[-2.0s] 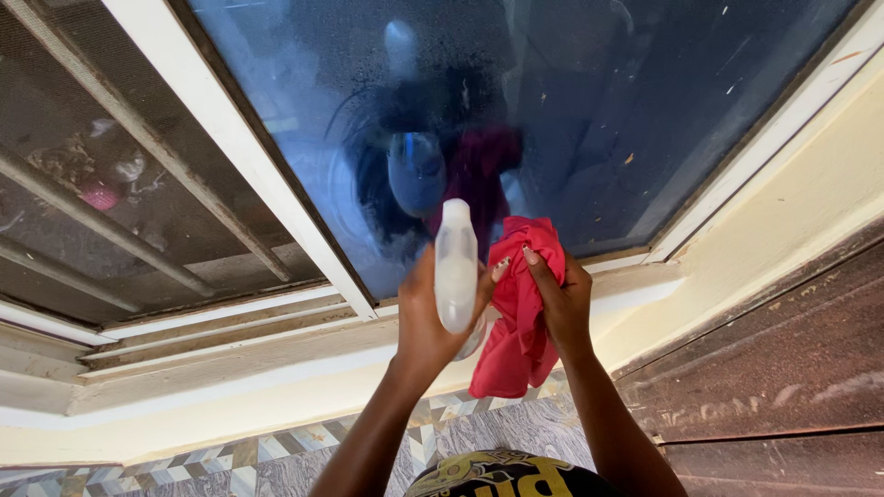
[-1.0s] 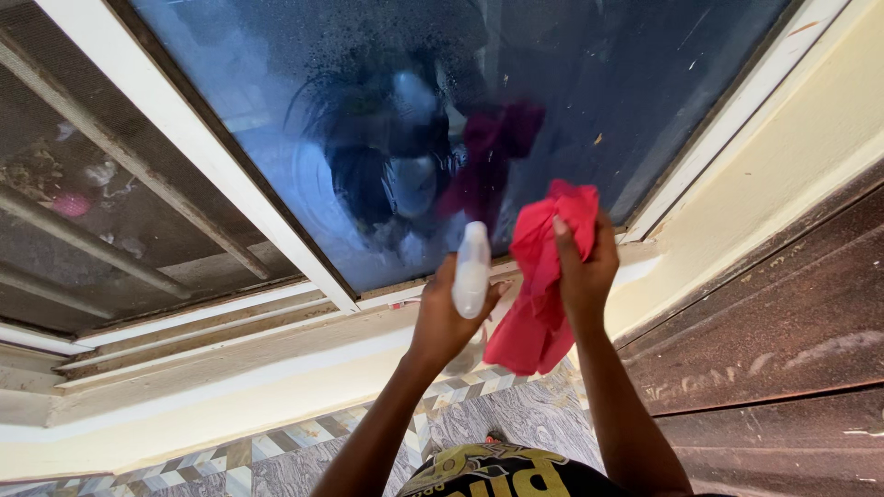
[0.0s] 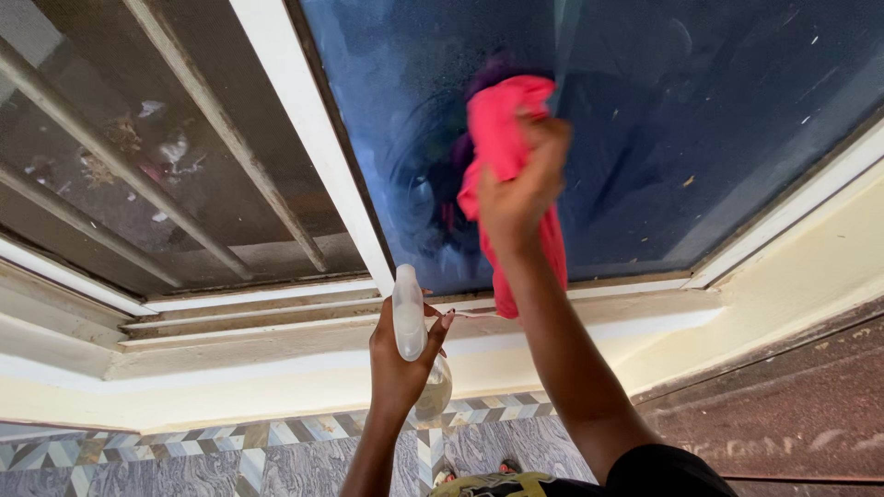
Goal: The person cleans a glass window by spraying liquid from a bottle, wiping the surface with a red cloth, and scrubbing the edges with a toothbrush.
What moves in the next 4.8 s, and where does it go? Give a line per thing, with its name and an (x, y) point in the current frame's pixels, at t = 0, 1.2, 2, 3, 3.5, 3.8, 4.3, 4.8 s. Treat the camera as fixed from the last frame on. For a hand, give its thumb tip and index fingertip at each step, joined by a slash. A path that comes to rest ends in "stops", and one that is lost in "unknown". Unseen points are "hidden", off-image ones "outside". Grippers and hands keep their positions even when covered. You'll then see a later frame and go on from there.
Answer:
left hand: (449, 316)/(424, 297) (430, 304)/(406, 290) (429, 312)/(403, 294) (435, 302)/(409, 281) (454, 306)/(430, 279) (471, 303)/(447, 273) (494, 301)/(471, 271) (515, 301)/(492, 271)
right hand: (500, 156)/(520, 122) (405, 56)/(411, 14) (406, 81)/(412, 18) (440, 210)/(435, 182) (616, 167)/(658, 156) (515, 167)/(532, 132) (712, 189)/(752, 199) (709, 161)/(729, 159)

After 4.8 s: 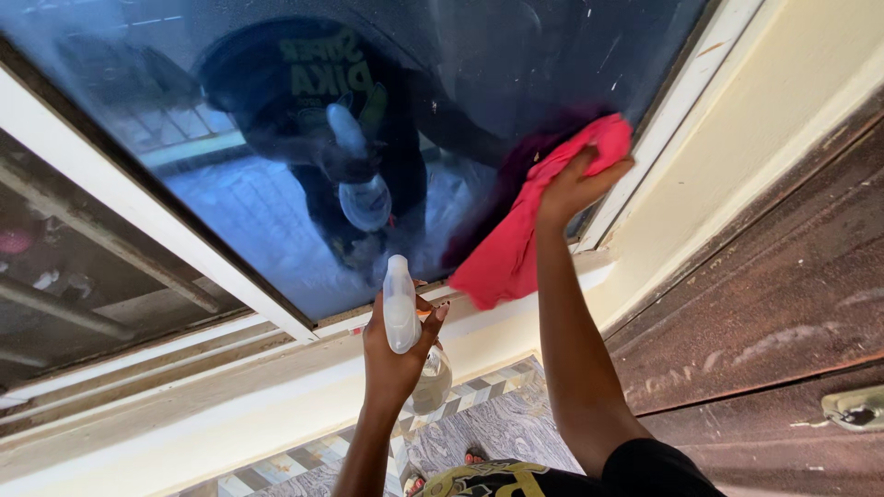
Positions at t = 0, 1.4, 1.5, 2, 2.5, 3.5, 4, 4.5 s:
left hand: (443, 312)/(417, 286) (400, 301)/(380, 275) (399, 302)/(377, 275) (428, 294)/(407, 273) (483, 294)/(458, 278) (485, 302)/(454, 292) (486, 302)/(456, 289) (469, 306)/(438, 289)
right hand: (596, 146)/(613, 140) (641, 56)/(685, 42) (657, 78)/(686, 76) (589, 123)/(612, 114) (568, 192)/(586, 175) (469, 245)/(455, 220) (523, 200)/(540, 174) (575, 187)/(595, 170)

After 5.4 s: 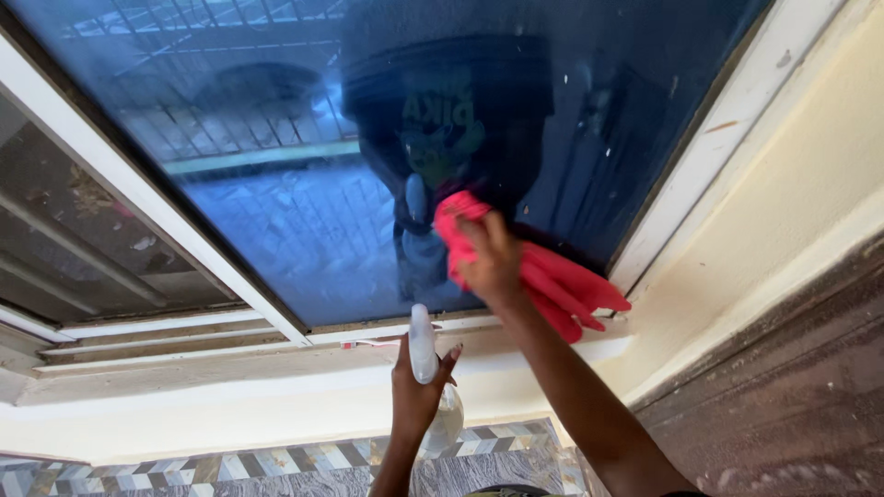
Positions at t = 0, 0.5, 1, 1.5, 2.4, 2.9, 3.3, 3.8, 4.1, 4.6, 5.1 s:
pink and white toothbrush: (389, 342) (389, 342) (389, 342) (389, 342) (389, 342) (389, 342) (404, 344) (416, 341) (409, 344) (421, 342) (442, 334)
left hand: (460, 353)/(433, 332) (446, 342)/(416, 320) (452, 335)/(420, 313) (443, 333)/(411, 312) (410, 343)/(382, 335) (439, 381)/(420, 354) (359, 389)/(334, 383) (342, 390)/(320, 382) (349, 384)/(325, 374) (347, 386)/(324, 378) (350, 391)/(330, 382)
right hand: (468, 255)/(458, 219) (589, 255)/(610, 238) (511, 318)/(495, 295) (491, 335)/(482, 306) (570, 299)/(573, 289) (433, 333)/(415, 336) (415, 351)/(411, 341) (428, 345)/(432, 340) (423, 357)/(422, 344) (436, 361)/(429, 343) (451, 351)/(443, 335)

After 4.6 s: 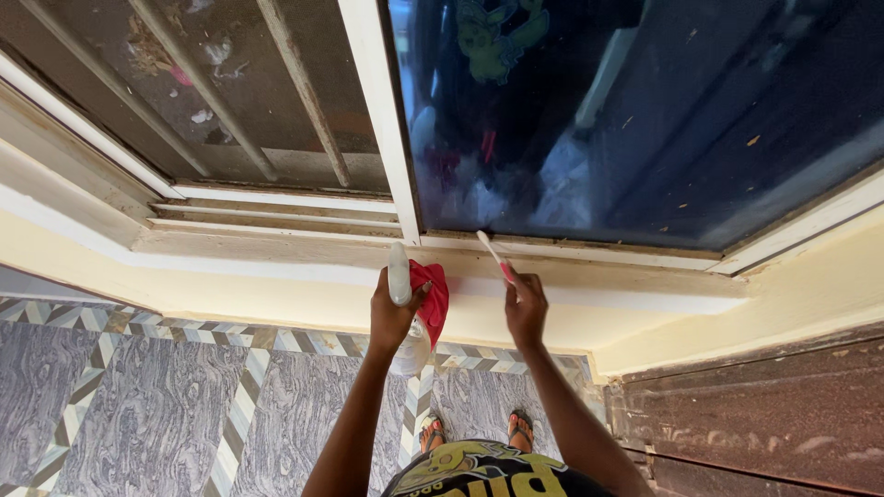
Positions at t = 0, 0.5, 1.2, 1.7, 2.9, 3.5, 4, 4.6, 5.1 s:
pink and white toothbrush: (500, 261) (525, 257) (592, 264) (467, 246) (459, 246) (464, 251) (478, 249) (476, 246) (454, 241)
left hand: (428, 284)/(407, 272) (428, 289)/(409, 277) (441, 283)/(420, 269) (447, 282)/(426, 270) (441, 288)/(419, 276) (444, 280)/(422, 263) (446, 281)/(425, 267) (450, 281)/(430, 270) (454, 285)/(439, 267)
right hand: (509, 283)/(508, 263) (527, 277)/(523, 260) (596, 283)/(595, 268) (478, 258)/(462, 244) (475, 264)/(460, 245) (478, 270)/(460, 252) (502, 258)/(485, 242) (500, 250)/(490, 246) (475, 258)/(456, 239)

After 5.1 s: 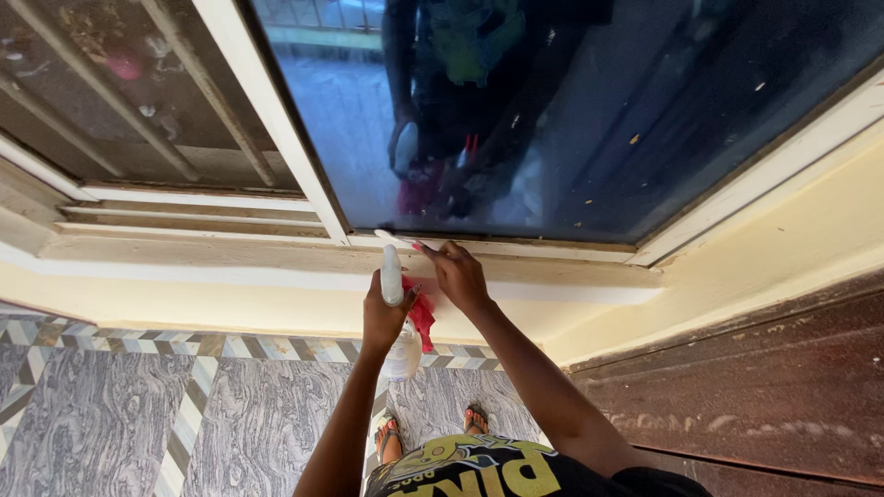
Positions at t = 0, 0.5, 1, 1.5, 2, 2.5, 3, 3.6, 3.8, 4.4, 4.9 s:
pink and white toothbrush: (414, 246) (484, 260) (514, 259) (554, 269) (570, 267) (554, 260) (563, 263) (588, 263) (575, 253) (587, 251) (636, 256)
left hand: (417, 290)/(402, 272) (442, 284)/(426, 265) (468, 284)/(452, 265) (474, 289)/(457, 270) (488, 299)/(473, 278) (518, 300)/(503, 276) (543, 289)/(527, 269) (549, 289)/(533, 269) stops
right hand: (437, 262)/(417, 244) (502, 284)/(496, 266) (533, 281)/(526, 263) (562, 294)/(565, 274) (574, 288)/(578, 269) (564, 283)/(560, 263) (574, 283)/(571, 262) (598, 287)/(597, 264) (588, 278)/(581, 254) (597, 275)/(595, 254) (632, 282)/(645, 260)

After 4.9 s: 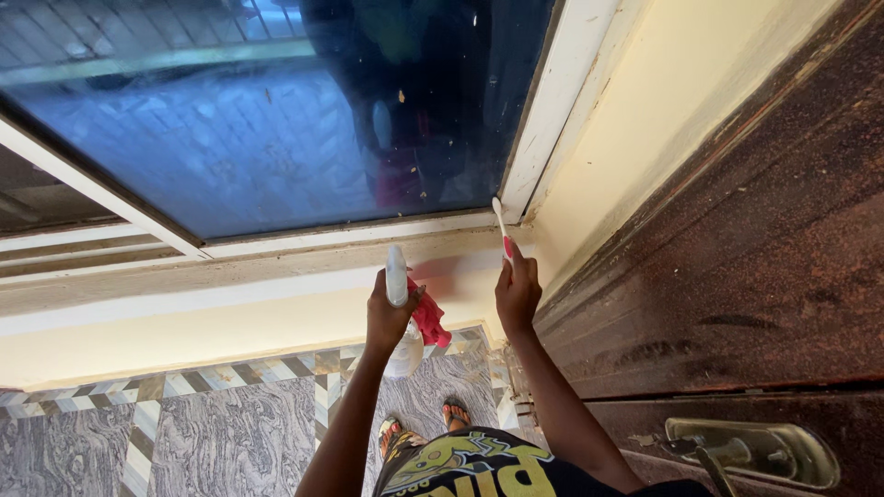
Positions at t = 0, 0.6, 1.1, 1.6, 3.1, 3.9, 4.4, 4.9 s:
pink and white toothbrush: (506, 239) (505, 242) (498, 246) (495, 246) (494, 247) (487, 251) (413, 259) (458, 262)
left hand: (421, 290)/(405, 271) (418, 289)/(401, 270) (421, 288)/(403, 268) (417, 290)/(401, 270) (421, 290)/(404, 271) (411, 291)/(393, 273) (378, 294)/(359, 277) (371, 303)/(353, 284)
right hand: (507, 265)/(513, 242) (505, 265)/(512, 242) (500, 270)/(506, 246) (495, 267)/(499, 244) (494, 270)/(500, 247) (483, 276)/(492, 254) (426, 283)/(417, 258) (453, 286)/(461, 261)

